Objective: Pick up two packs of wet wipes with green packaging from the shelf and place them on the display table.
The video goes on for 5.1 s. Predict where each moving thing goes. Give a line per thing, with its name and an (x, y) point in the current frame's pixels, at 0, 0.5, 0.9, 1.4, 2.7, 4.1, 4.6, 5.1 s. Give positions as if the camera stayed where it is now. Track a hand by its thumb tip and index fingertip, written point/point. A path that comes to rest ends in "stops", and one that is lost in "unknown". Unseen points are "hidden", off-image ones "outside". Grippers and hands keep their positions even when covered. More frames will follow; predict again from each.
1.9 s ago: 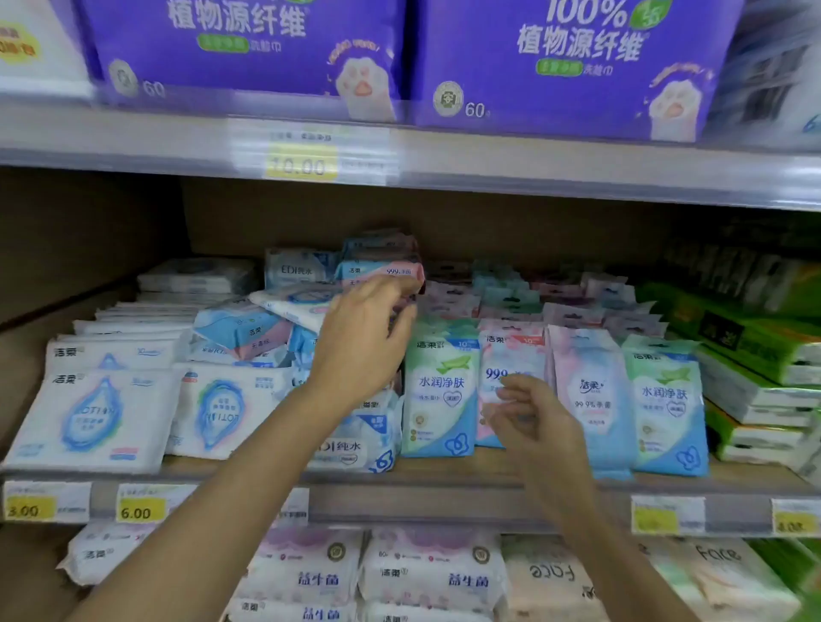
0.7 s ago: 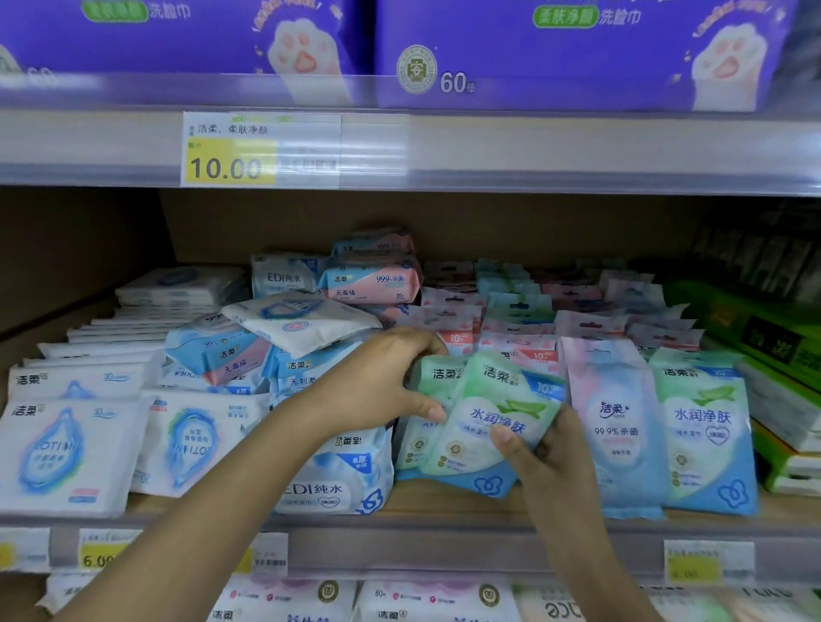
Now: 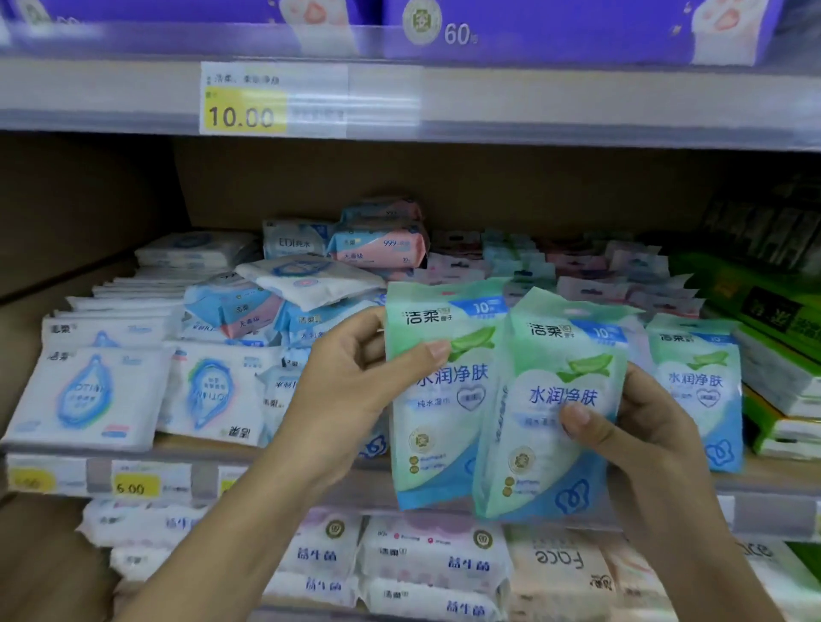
green wet wipes pack: (554, 408) outside hidden hidden hidden hidden hidden hidden
green wet wipes pack: (443, 395) outside hidden hidden hidden hidden hidden hidden
left hand: (432, 363)/(431, 328) outside unknown
right hand: (575, 436)/(556, 371) outside unknown

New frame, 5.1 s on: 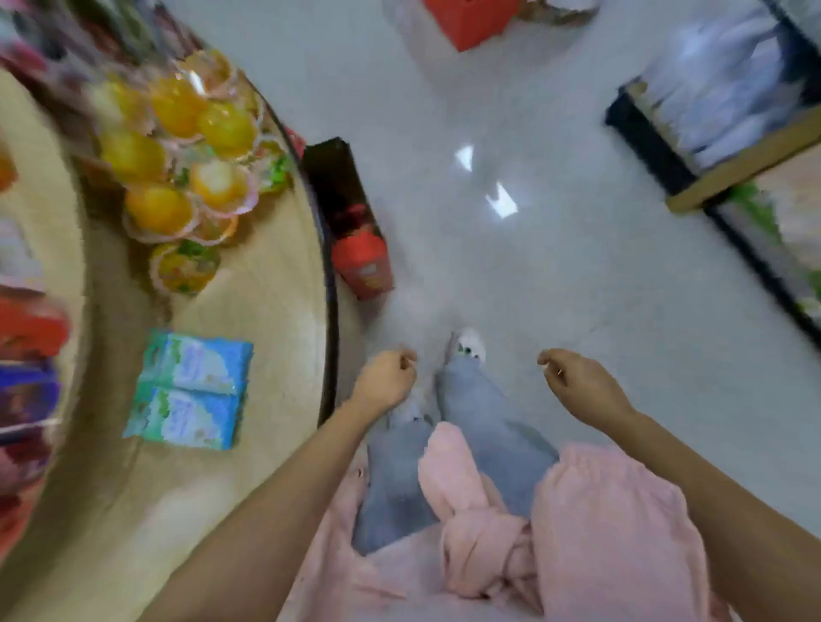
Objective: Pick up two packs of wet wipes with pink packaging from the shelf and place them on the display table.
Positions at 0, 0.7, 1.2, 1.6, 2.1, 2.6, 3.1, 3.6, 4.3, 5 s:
left hand: (409, 366)/(416, 360) (734, 325)/(733, 325) outside outside outside unknown
right hand: (551, 371)/(539, 363) outside outside outside outside unknown

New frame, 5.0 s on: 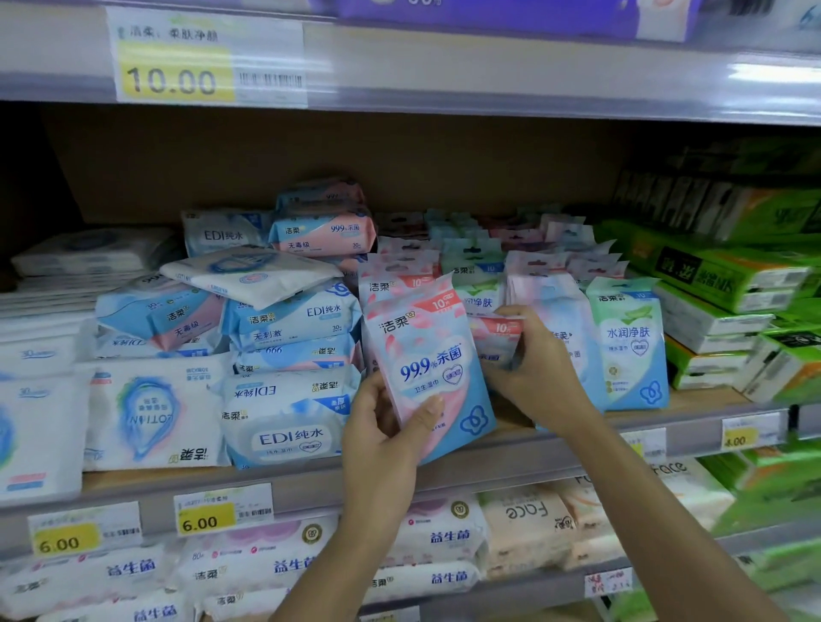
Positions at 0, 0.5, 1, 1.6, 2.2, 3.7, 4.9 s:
pink wet wipes pack: (430, 368) (420, 374) (325, 562) hidden hidden hidden hidden
pink wet wipes pack: (496, 344) (507, 325) (480, 499) hidden hidden hidden hidden
left hand: (435, 403)/(408, 369) (421, 416)/(398, 372) (334, 616)/(311, 558) unknown
right hand: (466, 362)/(490, 319) (494, 345)/(514, 318) (466, 491)/(469, 446) unknown

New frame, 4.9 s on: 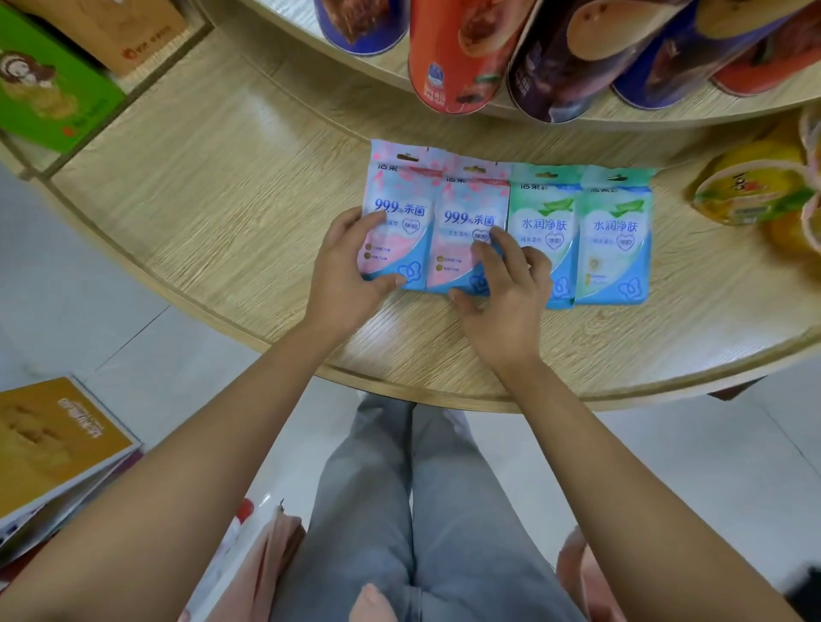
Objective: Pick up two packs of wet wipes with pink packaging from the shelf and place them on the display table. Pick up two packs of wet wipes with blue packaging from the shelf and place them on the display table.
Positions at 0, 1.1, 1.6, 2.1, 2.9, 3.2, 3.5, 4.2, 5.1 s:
pink wet wipes pack: (400, 217) (517, 467) hidden hidden hidden hidden hidden hidden hidden
pink wet wipes pack: (468, 226) (597, 462) hidden hidden hidden hidden hidden hidden hidden
left hand: (401, 280)/(381, 219) outside outside outside outside unknown
right hand: (456, 293)/(478, 252) outside outside outside outside unknown

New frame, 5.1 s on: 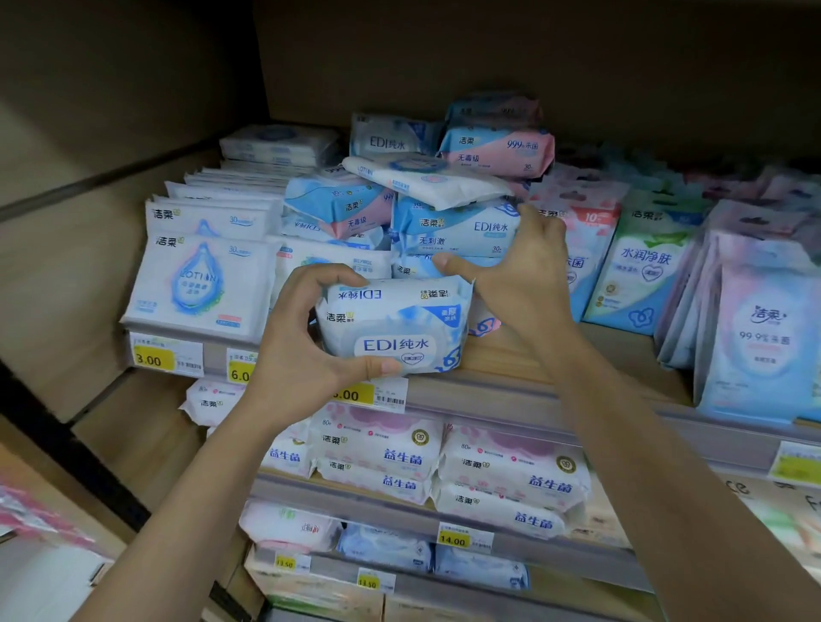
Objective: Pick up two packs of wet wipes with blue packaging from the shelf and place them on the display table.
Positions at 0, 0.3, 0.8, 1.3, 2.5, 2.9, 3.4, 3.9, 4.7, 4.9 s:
blue EDI wet wipes pack: (394, 327) (388, 323) (389, 316) (392, 315) (392, 319) (395, 316) (395, 327) (413, 387) (425, 320) (438, 302)
blue EDI wet wipes pack: (455, 230) (453, 232) (451, 232) (457, 225) (513, 257) (555, 272) (593, 310) (604, 367) (609, 335) (621, 327)
left hand: (404, 364)/(365, 285) (398, 362)/(359, 278) (394, 346)/(360, 265) (389, 376)/(362, 265) (395, 380)/(360, 267) (400, 372)/(362, 264) (403, 386)/(360, 276) (425, 453)/(366, 336) (432, 382)/(384, 266) (434, 361)/(403, 249)
right hand: (438, 258)/(510, 210) (451, 251)/(512, 227) (452, 263)/(507, 215) (451, 246)/(503, 193) (531, 244)/(567, 236) (563, 287)/(606, 264) (599, 326)/(649, 305) (610, 384)/(644, 345) (614, 350)/(640, 318) (622, 339)/(655, 315)

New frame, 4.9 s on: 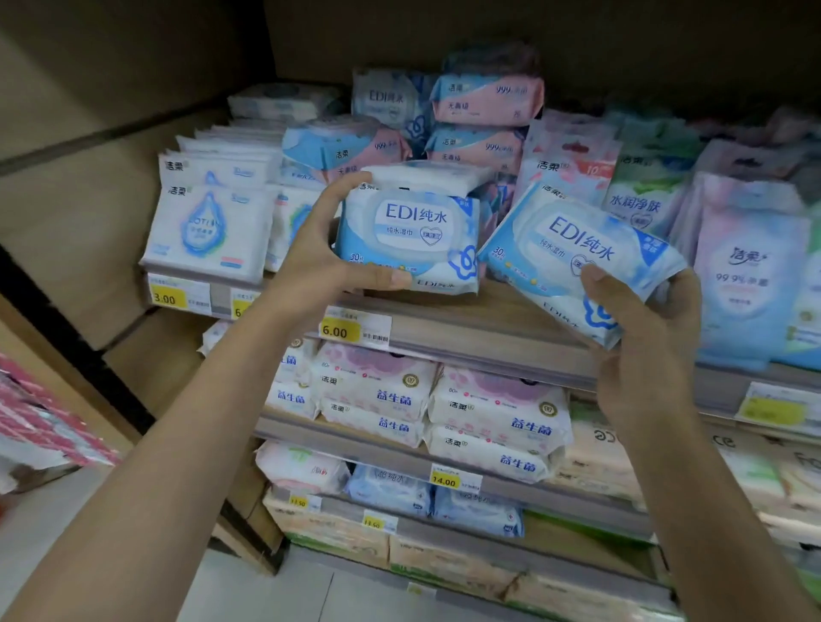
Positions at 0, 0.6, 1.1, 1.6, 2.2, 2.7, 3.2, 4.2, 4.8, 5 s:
blue EDI wet wipes pack: (409, 237) (365, 310) (167, 545) hidden hidden hidden hidden hidden hidden hidden
blue EDI wet wipes pack: (581, 260) (555, 291) (399, 412) outside hidden hidden hidden hidden hidden hidden
left hand: (402, 290)/(381, 190) (346, 369)/(333, 256) outside/(99, 507) unknown
right hand: (584, 274)/(623, 253) (560, 307)/(596, 278) (417, 434)/(431, 370) outside unknown

